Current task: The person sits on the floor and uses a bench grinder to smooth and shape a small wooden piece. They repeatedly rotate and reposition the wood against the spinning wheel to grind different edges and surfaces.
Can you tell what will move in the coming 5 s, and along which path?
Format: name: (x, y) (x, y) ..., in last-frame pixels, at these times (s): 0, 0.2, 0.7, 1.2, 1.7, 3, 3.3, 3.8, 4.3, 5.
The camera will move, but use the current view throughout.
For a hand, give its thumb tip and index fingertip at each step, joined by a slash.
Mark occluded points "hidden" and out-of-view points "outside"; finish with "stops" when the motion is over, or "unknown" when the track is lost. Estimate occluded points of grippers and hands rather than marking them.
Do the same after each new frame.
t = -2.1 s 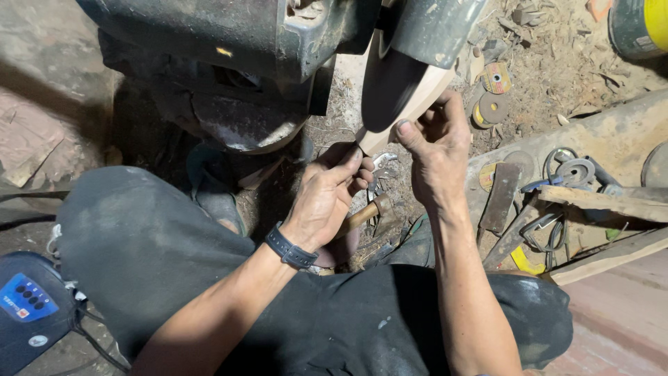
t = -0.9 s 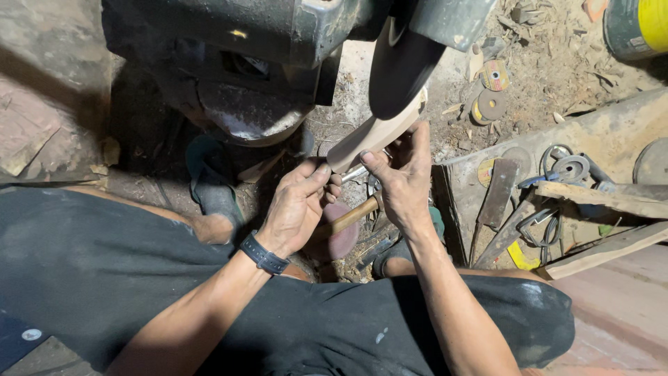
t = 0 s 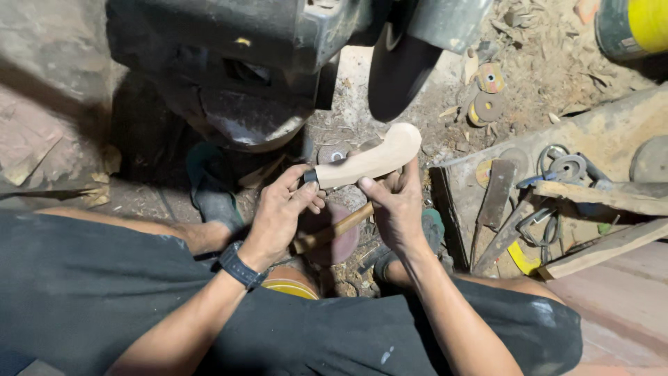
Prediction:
curved wooden handle: (371, 162) (379, 158) (411, 137) (441, 112) (448, 101) (411, 112) (397, 120) (373, 131) (364, 134) (372, 149)
left hand: (315, 184)/(323, 172) (322, 179)/(326, 169) (353, 166)/(356, 152) (381, 143)/(385, 140) (383, 132)/(386, 138) (345, 146)/(354, 146) (332, 151)/(341, 149) (315, 158)/(323, 151) (303, 155)/(313, 154) (316, 168)/(310, 147)
right hand: (363, 183)/(389, 141) (378, 175)/(399, 135) (410, 153)/(435, 109) (443, 126)/(477, 85) (444, 115)/(481, 72) (395, 125)/(438, 86) (381, 134)/(423, 94) (362, 145)/(405, 111) (350, 148)/(394, 120) (369, 167)/(398, 133)

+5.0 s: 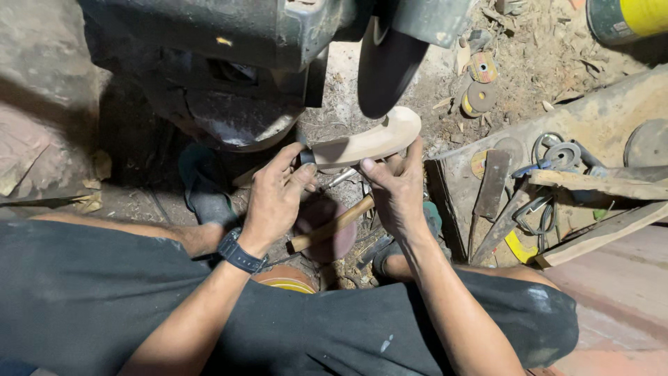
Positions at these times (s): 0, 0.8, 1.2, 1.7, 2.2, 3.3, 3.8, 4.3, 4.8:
curved wooden handle: (367, 145) (411, 115) (427, 103) (441, 90) (436, 89) (390, 118) (364, 124) (351, 131) (379, 129)
left hand: (312, 167)/(305, 145) (367, 163)/(370, 158) (374, 148)/(381, 155) (381, 131)/(385, 141) (373, 133)/(380, 139) (327, 146)/(337, 146) (305, 145)/(315, 148) (286, 145)/(297, 146) (323, 158)/(325, 145)
right hand: (365, 164)/(394, 127) (416, 131)/(426, 91) (427, 124)/(440, 90) (435, 109)/(451, 79) (427, 107)/(446, 85) (375, 129)/(396, 105) (353, 136)/(377, 109) (336, 147)/(363, 121) (372, 147)/(387, 114)

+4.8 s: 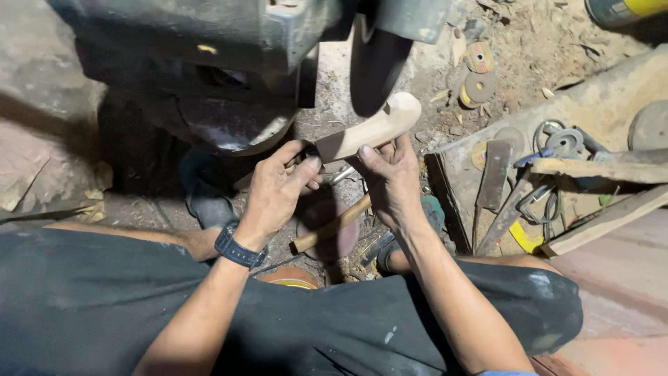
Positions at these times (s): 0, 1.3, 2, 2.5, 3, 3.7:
curved wooden handle: (371, 132) (426, 89) (409, 99) (371, 120) (343, 126) (384, 118)
left hand: (315, 163)/(318, 151) (366, 129)/(372, 142) (339, 140)/(349, 147) (306, 146)/(315, 152) (274, 141)/(286, 139) (334, 160)/(337, 153)
right hand: (364, 150)/(378, 116) (416, 107)/(434, 79) (388, 115)/(413, 86) (356, 130)/(380, 107) (323, 138)/(362, 104) (379, 137)/(402, 98)

